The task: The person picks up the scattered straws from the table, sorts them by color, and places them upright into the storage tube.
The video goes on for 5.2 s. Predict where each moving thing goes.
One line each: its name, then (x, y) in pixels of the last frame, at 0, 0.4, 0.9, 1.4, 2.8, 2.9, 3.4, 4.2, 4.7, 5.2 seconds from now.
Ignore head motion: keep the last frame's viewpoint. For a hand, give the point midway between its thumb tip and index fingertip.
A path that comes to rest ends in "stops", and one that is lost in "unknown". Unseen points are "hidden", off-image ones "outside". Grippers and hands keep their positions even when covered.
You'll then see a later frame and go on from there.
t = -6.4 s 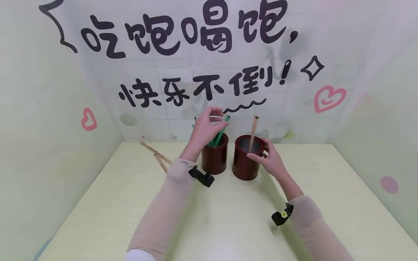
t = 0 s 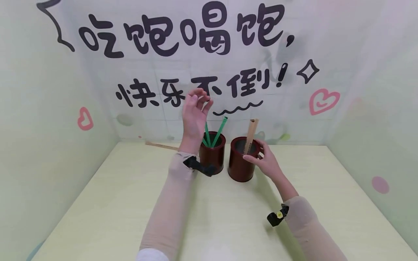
brown paper-wrapped straw: (169, 147) (169, 147) (169, 147) (169, 147) (171, 144) (171, 144) (170, 147) (159, 162) (153, 169) (157, 165)
left hand: (193, 94) (163, 96) (153, 115) (162, 129) (170, 148) (170, 149) (170, 153) (154, 167) (146, 178) (144, 177)

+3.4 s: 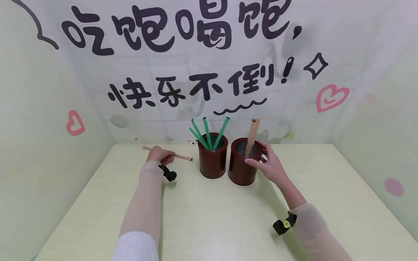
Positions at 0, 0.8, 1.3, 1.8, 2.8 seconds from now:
brown paper-wrapped straw: (168, 153) (155, 171) (148, 180) (153, 176) (140, 113)
left hand: (169, 155) (152, 172) (143, 184) (141, 183) (145, 137)

